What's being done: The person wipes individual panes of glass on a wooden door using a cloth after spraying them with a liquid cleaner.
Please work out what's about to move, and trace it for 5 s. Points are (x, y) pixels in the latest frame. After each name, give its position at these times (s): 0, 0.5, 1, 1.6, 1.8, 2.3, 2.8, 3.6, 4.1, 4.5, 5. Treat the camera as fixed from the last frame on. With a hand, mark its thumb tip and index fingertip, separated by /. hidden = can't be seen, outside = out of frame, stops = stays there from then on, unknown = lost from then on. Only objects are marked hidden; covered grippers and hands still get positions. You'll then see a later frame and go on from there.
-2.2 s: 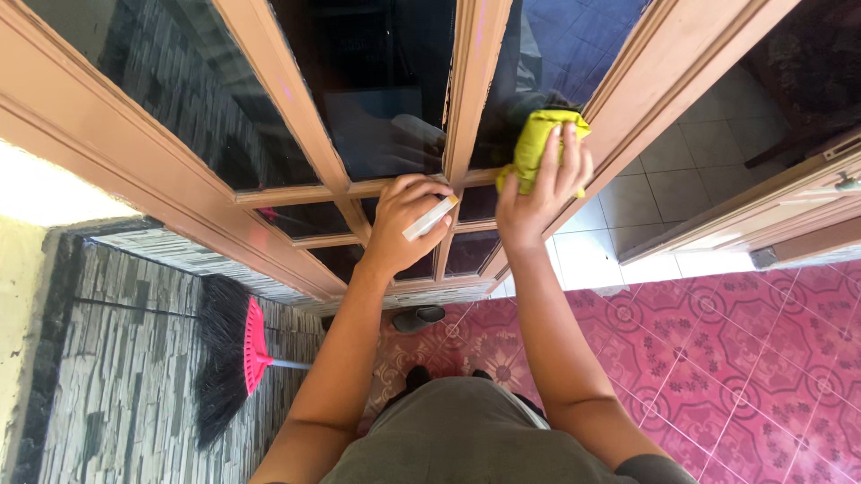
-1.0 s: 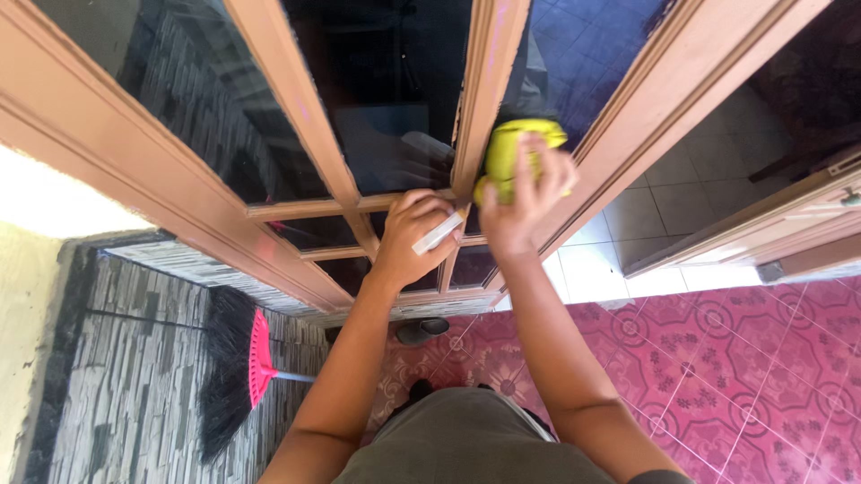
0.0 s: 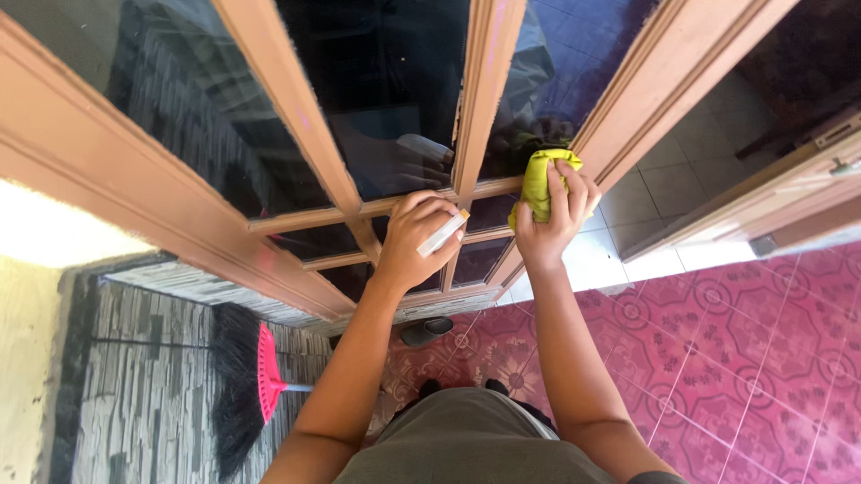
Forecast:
yellow cloth: (543, 181) (543, 214) (583, 146) (555, 166) (508, 175) (569, 147) (545, 198) (567, 165) (550, 197) (537, 197) (526, 201)
right hand: (531, 203)/(548, 171) (532, 230)/(549, 202) (553, 171)/(590, 138) (530, 185)/(561, 150) (499, 196)/(520, 160) (549, 167)/(587, 121) (531, 209)/(555, 169) (555, 175)/(595, 133) (542, 208)/(562, 171) (527, 209)/(549, 170) (516, 216)/(518, 185)

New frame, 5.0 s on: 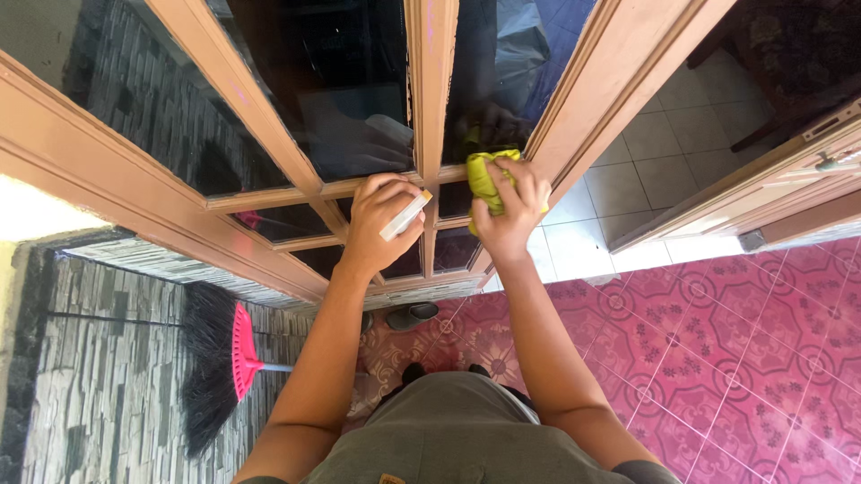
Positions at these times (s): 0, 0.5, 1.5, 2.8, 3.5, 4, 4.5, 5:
yellow cloth: (492, 181) (463, 188) (454, 164) (462, 172) (494, 167) (478, 166) (477, 174) (491, 168)
right hand: (483, 197)/(484, 165) (461, 202)/(460, 171) (452, 180)/(456, 143) (445, 188)/(466, 173) (470, 177)/(490, 159) (458, 180)/(470, 161) (457, 189)/(470, 169) (471, 183)/(484, 162)

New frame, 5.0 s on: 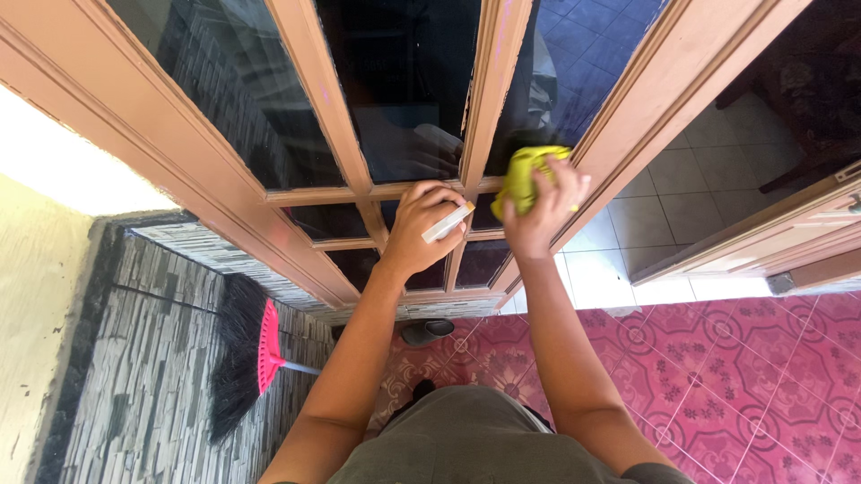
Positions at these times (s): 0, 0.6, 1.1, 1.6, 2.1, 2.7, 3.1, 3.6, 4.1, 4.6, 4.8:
yellow cloth: (530, 177) (543, 169) (542, 168) (543, 165) (539, 165) (516, 169) (538, 163) (536, 164) (535, 167) (541, 170) (516, 183)
clear spray bottle with white head: (447, 223) (446, 223) (447, 224) (447, 222) (446, 221) (446, 224) (446, 223) (446, 221) (439, 222) (425, 229) (424, 230)
left hand: (462, 228)/(466, 213) (463, 229)/(463, 216) (463, 227)/(465, 213) (465, 225)/(464, 212) (462, 224)/(463, 209) (462, 226)/(463, 210) (463, 225)/(461, 210) (462, 223)/(461, 209) (455, 220)/(451, 211) (435, 216)/(432, 217) (434, 220)/(431, 220)
right hand: (509, 191)/(525, 171) (525, 185)/(547, 163) (521, 178)/(543, 159) (524, 179)/(546, 159) (518, 176)/(543, 156) (509, 184)/(527, 162) (521, 176)/(546, 155) (523, 176)/(541, 157) (521, 182)/(540, 164) (525, 183)/(545, 164) (508, 195)/(520, 176)

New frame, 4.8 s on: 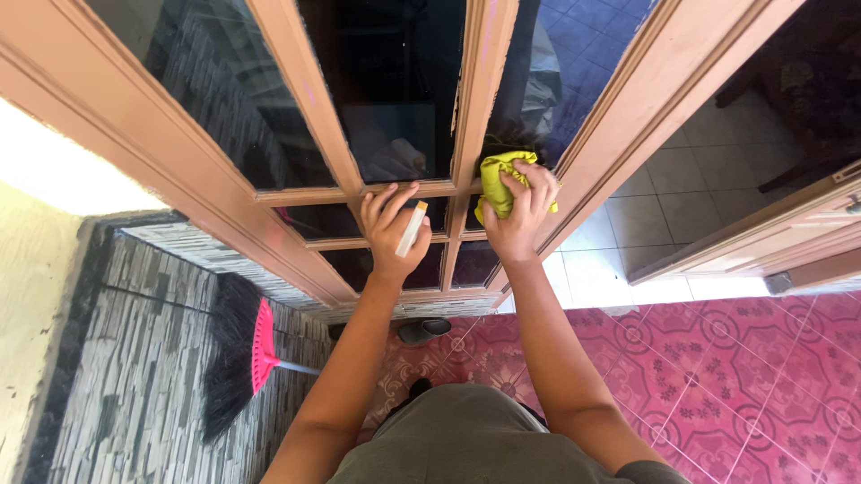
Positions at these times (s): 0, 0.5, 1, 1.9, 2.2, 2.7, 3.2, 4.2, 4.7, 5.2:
yellow cloth: (503, 183) (497, 186) (507, 182) (509, 180) (506, 177) (501, 184) (495, 187) (485, 221) (411, 259) (407, 265)
clear spray bottle with white head: (412, 230) (414, 233) (415, 235) (413, 231) (413, 230) (414, 232) (413, 232) (409, 250) (380, 269) (394, 289)
left hand: (422, 219)/(419, 219) (422, 223)/(421, 222) (424, 227)/(421, 226) (422, 222)/(419, 223) (420, 221)/(417, 223) (422, 223)/(420, 225) (419, 224)/(418, 225) (419, 245)/(416, 242) (397, 263)/(399, 240) (402, 274)/(404, 262)
right hand: (496, 195)/(506, 175) (488, 201)/(500, 181) (491, 198)/(505, 175) (491, 196)/(502, 177) (500, 193)/(515, 171) (500, 198)/(506, 179) (492, 201)/(498, 181) (488, 228)/(501, 207) (413, 256)/(425, 226) (408, 266)/(405, 233)

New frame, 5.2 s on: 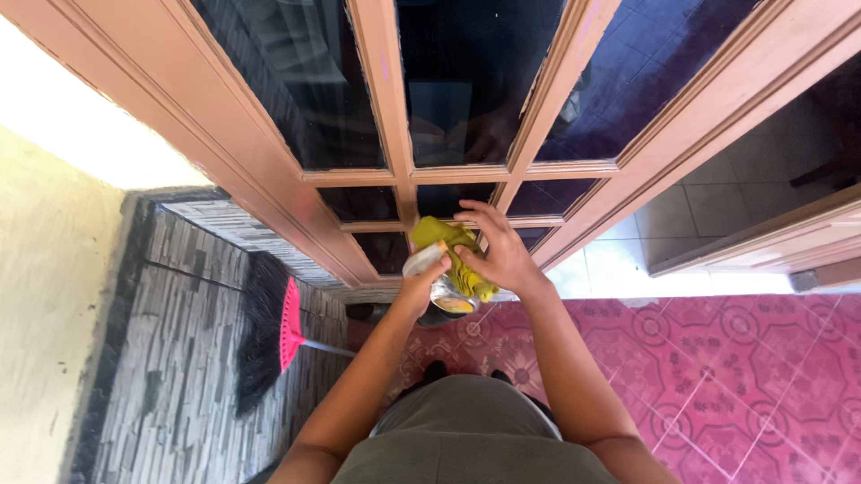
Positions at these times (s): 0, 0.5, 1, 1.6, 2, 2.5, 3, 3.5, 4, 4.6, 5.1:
yellow cloth: (455, 251) (419, 236) (431, 245) (458, 284) (490, 283) (486, 295) (431, 275) (391, 247) (390, 238) (399, 244) (445, 193)
clear spray bottle with white head: (436, 274) (437, 268) (450, 263) (509, 263) (514, 257) (514, 252) (526, 261) (485, 244) (482, 257) (492, 252) (508, 253)
left hand: (445, 260)/(446, 247) (437, 246)/(437, 239) (467, 262)/(450, 238) (463, 282)/(424, 272) (509, 285)/(469, 248) (494, 296)/(473, 270) (439, 274)/(422, 262) (397, 251)/(372, 231) (401, 243)/(380, 222) (402, 240)/(389, 232) (451, 201)/(450, 169)
right hand: (462, 254)/(460, 220) (441, 301)/(443, 250) (458, 288)/(453, 264) (509, 274)/(491, 260) (500, 269)/(493, 259) (500, 258)/(490, 239) (523, 245)/(509, 240) (479, 230)/(475, 226) (476, 243)/(472, 250) (485, 239)/(478, 236) (499, 241)/(492, 238)

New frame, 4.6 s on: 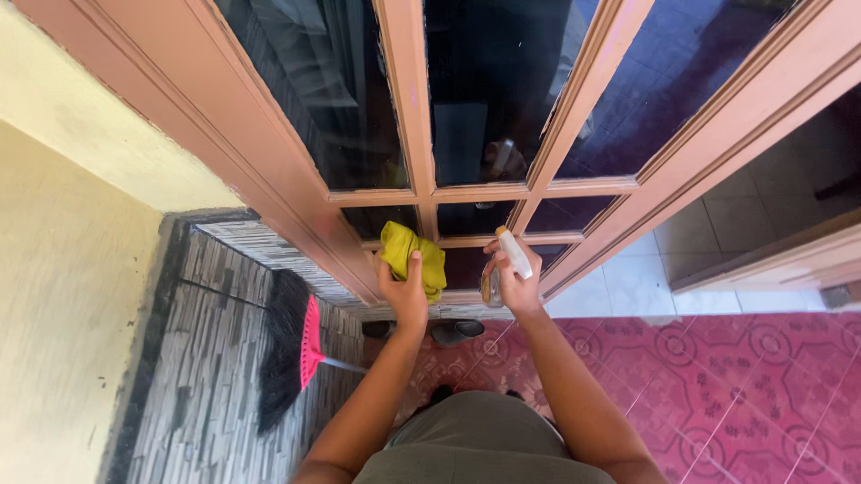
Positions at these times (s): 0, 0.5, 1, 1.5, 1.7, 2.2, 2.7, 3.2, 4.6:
yellow cloth: (413, 257) (459, 206) (447, 213) (469, 214) (471, 211) (473, 203) (427, 208) (472, 207) (473, 212)
clear spray bottle with white head: (506, 263) (522, 264) (554, 259) (545, 235) (538, 225) (539, 222) (540, 225) (543, 226) (542, 235)
left hand: (416, 253)/(403, 245) (465, 214)/(464, 182) (442, 225)/(442, 194) (476, 222)/(486, 188) (476, 221)/(486, 188) (471, 212)/(469, 179) (427, 217)/(431, 189) (470, 214)/(477, 185) (475, 213)/(482, 188)
right hand: (498, 251)/(491, 248) (512, 252)/(505, 249) (556, 250)/(542, 233) (544, 218)/(534, 206) (537, 210)/(534, 206) (527, 204)/(531, 195) (527, 209)/(530, 203) (530, 214)/(531, 203) (532, 219)/(533, 209)

